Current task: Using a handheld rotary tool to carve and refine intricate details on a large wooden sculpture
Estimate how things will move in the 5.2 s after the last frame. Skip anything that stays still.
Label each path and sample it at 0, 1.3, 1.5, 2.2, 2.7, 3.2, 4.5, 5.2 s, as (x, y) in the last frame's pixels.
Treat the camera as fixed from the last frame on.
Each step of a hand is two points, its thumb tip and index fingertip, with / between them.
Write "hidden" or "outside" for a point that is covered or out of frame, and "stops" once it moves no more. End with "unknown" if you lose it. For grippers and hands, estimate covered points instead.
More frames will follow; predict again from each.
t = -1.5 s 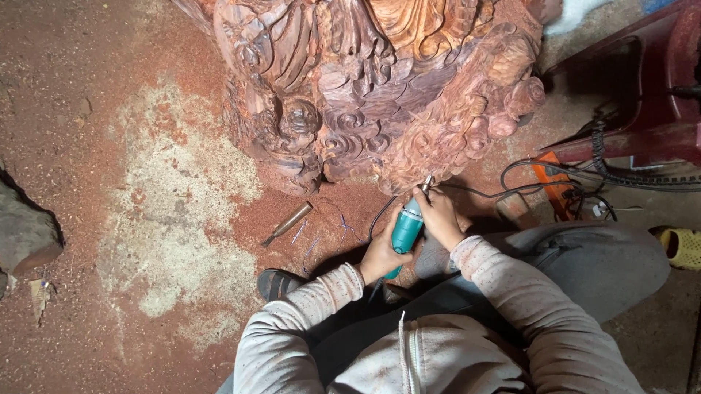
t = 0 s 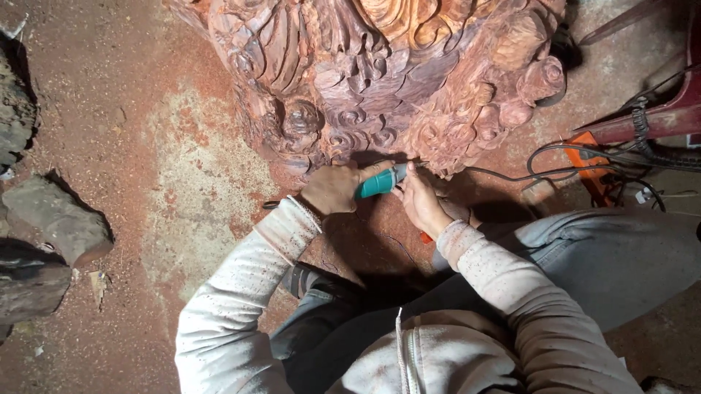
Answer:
teal rotary tool: (370, 185) (369, 182) (367, 184) (371, 195) (380, 205) (382, 208) (385, 215) (386, 207)
left hand: (350, 203)/(391, 158) (351, 209)/(372, 159) (349, 208)/(384, 156) (355, 218)/(385, 164) (370, 234)/(378, 176) (374, 239)/(378, 183) (378, 245)/(379, 192) (380, 237)/(383, 180)
right hand: (411, 161)/(399, 166) (407, 155)/(393, 157) (405, 157)/(392, 159) (401, 163)/(393, 169) (403, 166)/(395, 170) (404, 171)/(398, 171) (400, 178)/(395, 181) (406, 167)/(400, 178)

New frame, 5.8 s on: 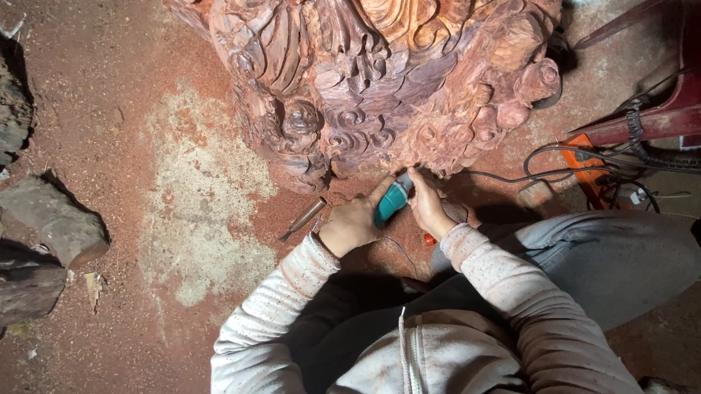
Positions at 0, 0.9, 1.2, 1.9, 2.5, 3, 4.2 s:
teal rotary tool: (389, 205) (392, 215) (409, 237) (415, 227) (406, 231) (402, 225) (394, 226)
left hand: (380, 231)/(387, 177) (382, 243)/(389, 189) (418, 264)/(404, 210) (420, 254)/(410, 202) (412, 255)/(405, 204) (402, 253)/(401, 200) (393, 255)/(392, 201)
right hand: (410, 166)/(403, 171) (409, 176)/(402, 183) (417, 192)/(415, 204) (426, 186)/(424, 196) (419, 187)/(416, 200) (418, 184)/(413, 195) (414, 188)/(409, 198)

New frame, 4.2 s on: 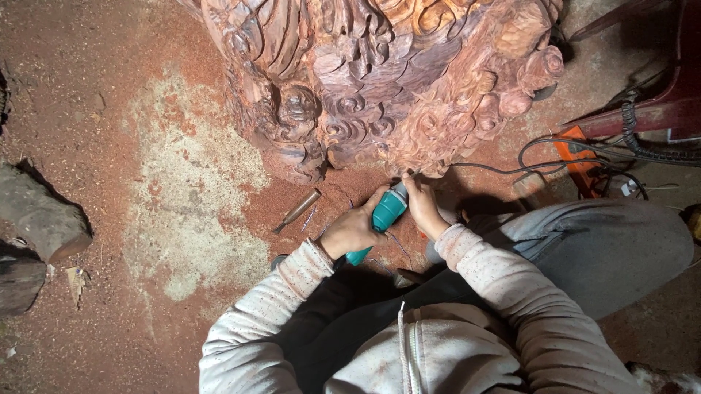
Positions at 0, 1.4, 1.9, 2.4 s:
teal rotary tool: (386, 213) (373, 199) (402, 199) (407, 202)
left hand: (386, 242)/(384, 188) (363, 225)/(384, 173) (390, 265)/(419, 181) (394, 260)/(419, 195)
right hand: (405, 176)/(400, 187) (405, 163)/(400, 168) (423, 131)/(405, 140) (423, 124)/(404, 140)

